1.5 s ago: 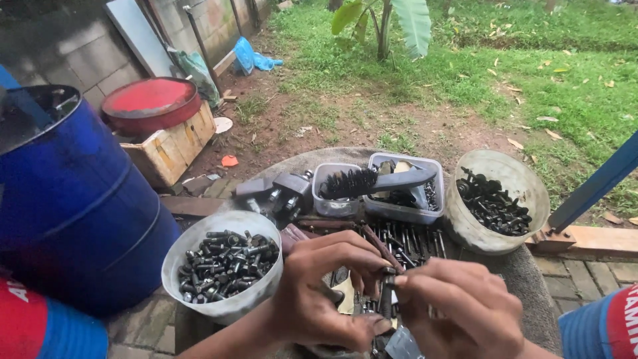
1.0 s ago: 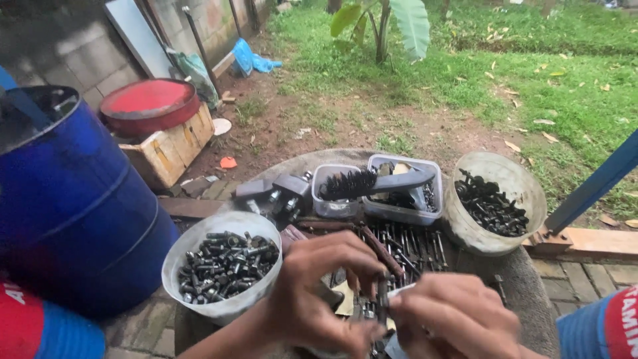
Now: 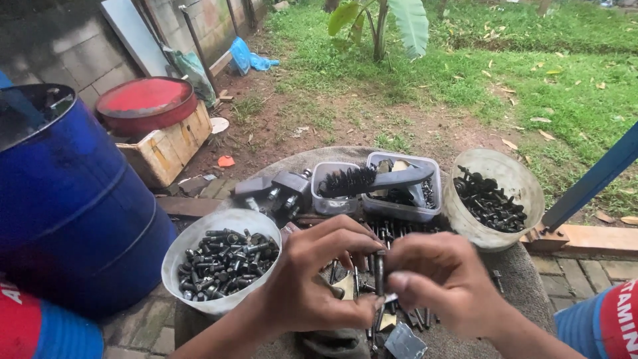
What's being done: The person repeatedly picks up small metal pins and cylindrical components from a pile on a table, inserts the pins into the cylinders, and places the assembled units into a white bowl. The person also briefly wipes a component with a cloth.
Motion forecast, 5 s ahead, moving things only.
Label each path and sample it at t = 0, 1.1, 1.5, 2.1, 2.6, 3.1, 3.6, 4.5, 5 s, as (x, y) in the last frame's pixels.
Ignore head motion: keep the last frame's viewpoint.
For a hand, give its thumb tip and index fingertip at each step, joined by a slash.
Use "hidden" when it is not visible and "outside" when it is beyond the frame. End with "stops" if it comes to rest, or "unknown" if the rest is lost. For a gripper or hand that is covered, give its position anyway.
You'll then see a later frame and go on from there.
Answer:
dark metal bolt: (379, 274) (374, 289) (373, 295) (376, 300) (374, 286) (369, 273) (372, 277) (371, 286) (373, 286)
left hand: (369, 297)/(379, 250) (364, 310)/(365, 271) (367, 316)/(366, 276) (369, 319)/(376, 275) (366, 308)/(363, 273) (362, 290)/(364, 255) (361, 297)/(366, 259) (362, 308)/(363, 271) (361, 306)/(367, 268)
right hand: (389, 279)/(382, 280) (387, 291)/(380, 292) (386, 286)/(384, 288) (392, 290)/(391, 284) (391, 277)/(384, 273) (389, 274)/(373, 267) (391, 275)/(376, 277) (387, 285)/(377, 288) (397, 274)/(383, 275)

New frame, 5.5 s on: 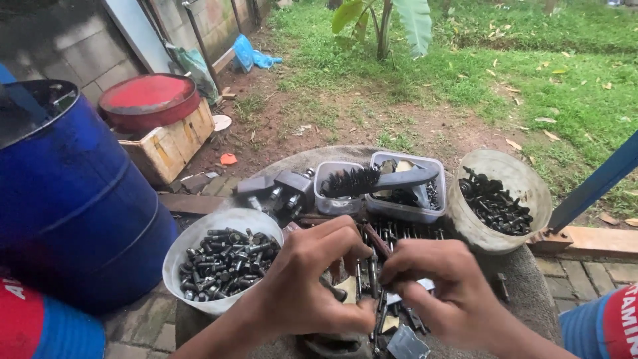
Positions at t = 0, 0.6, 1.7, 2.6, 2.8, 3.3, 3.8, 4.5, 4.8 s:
dark metal bolt: (373, 277) (381, 279) (378, 297) (378, 299) (379, 294) (387, 296) (382, 285) (382, 271) (377, 270)
white hacksaw blade piece: (411, 290) hidden (393, 299) hidden hidden hidden (394, 299) (410, 293) (416, 290)
left hand: (364, 298)/(361, 261) (376, 302)/(374, 255) (367, 319)/(367, 279) (366, 320)/(367, 281) (372, 314)/(380, 267) (388, 324)/(385, 273) (379, 308)/(383, 262) (381, 288)/(374, 250) (373, 288)/(369, 254)
right hand: (398, 284)/(384, 290) (387, 289)/(385, 298) (400, 283)/(380, 280) (398, 283)/(384, 286) (388, 300)/(385, 303) (403, 287)/(397, 285) (396, 285)/(392, 278) (383, 278)/(389, 298) (411, 266)/(398, 244)

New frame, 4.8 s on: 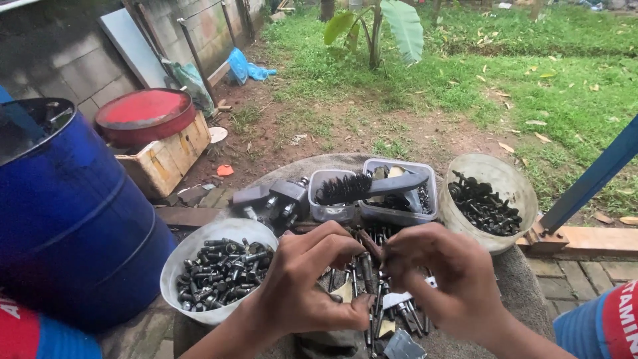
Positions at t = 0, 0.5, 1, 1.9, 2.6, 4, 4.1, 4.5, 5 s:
dark metal bolt: (368, 273) (365, 291) (365, 298) (369, 295) (368, 299) (375, 282) (372, 285) (371, 292) (371, 305)
white hacksaw blade piece: (407, 292) hidden hidden (386, 301) hidden hidden (408, 289) (401, 297) hidden
left hand: (365, 292)/(360, 258) (356, 313)/(354, 276) (355, 317)/(356, 279) (364, 317)/(362, 271) (358, 320)/(359, 279) (373, 306)/(372, 260) (368, 309)/(367, 263) (366, 312)/(370, 273) (359, 315)/(363, 283)
right hand: (401, 269)/(388, 247) (389, 282)/(369, 278) (388, 286)/(372, 283) (389, 292)/(381, 284) (386, 287)/(372, 284) (376, 293)/(395, 314) (378, 289)/(386, 301) (388, 283)/(376, 276) (378, 309)/(374, 295)

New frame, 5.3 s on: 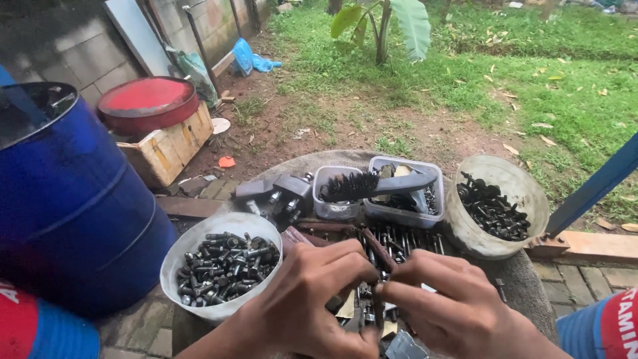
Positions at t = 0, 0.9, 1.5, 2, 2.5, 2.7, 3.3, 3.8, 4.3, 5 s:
dark metal bolt: (379, 306) (369, 285) (369, 289) (365, 283) (363, 274) (352, 247) (363, 259) (373, 277) (374, 272) (383, 284)
white hacksaw blade piece: hidden (395, 306) (393, 304) (395, 302) (396, 301) (397, 300) (409, 288) stops
dirty olive-grey cloth: hidden (335, 345) (335, 345) (335, 345) (335, 345) (335, 345) (375, 290) (381, 295) (365, 295) (372, 303)
left hand: (368, 323)/(371, 284) (364, 303)/(354, 278) (363, 308)/(362, 275) (359, 301)/(359, 269) (357, 287)/(358, 264) (346, 269)/(341, 244) (356, 274)/(351, 252) (364, 282)/(357, 272) (365, 288)/(365, 260) (380, 306)/(373, 257)
right hand: (401, 299)/(382, 289) (386, 277)/(370, 276) (391, 281)/(374, 283) (386, 295)/(369, 290) (385, 279)/(370, 286) (384, 275)/(375, 279) (395, 245)/(390, 246) (378, 273)/(385, 260) (385, 271)/(365, 237) (402, 280)/(382, 247)

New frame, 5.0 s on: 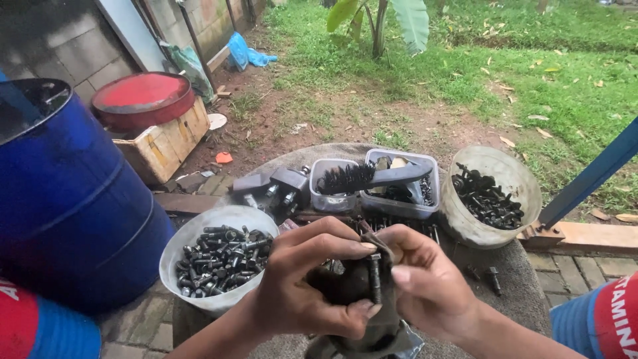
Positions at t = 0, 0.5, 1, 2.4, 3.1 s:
dark metal bolt: (376, 278) (375, 267) (370, 262) (353, 239) (362, 251)
white hacksaw blade piece: (403, 282) (403, 282) (403, 282) (403, 282) (371, 279)
dirty olive-grey cloth: (365, 297) (375, 291) (377, 289) outside (297, 332)
left hand: (374, 300)/(366, 251) (368, 288)/(373, 242) (375, 277)/(364, 241) (354, 256)/(342, 228) (358, 267)/(353, 241)
right hand: (396, 274)/(377, 241) (386, 265)/(382, 234) (378, 273)/(373, 235) outside/(343, 351) (397, 299)/(394, 302)

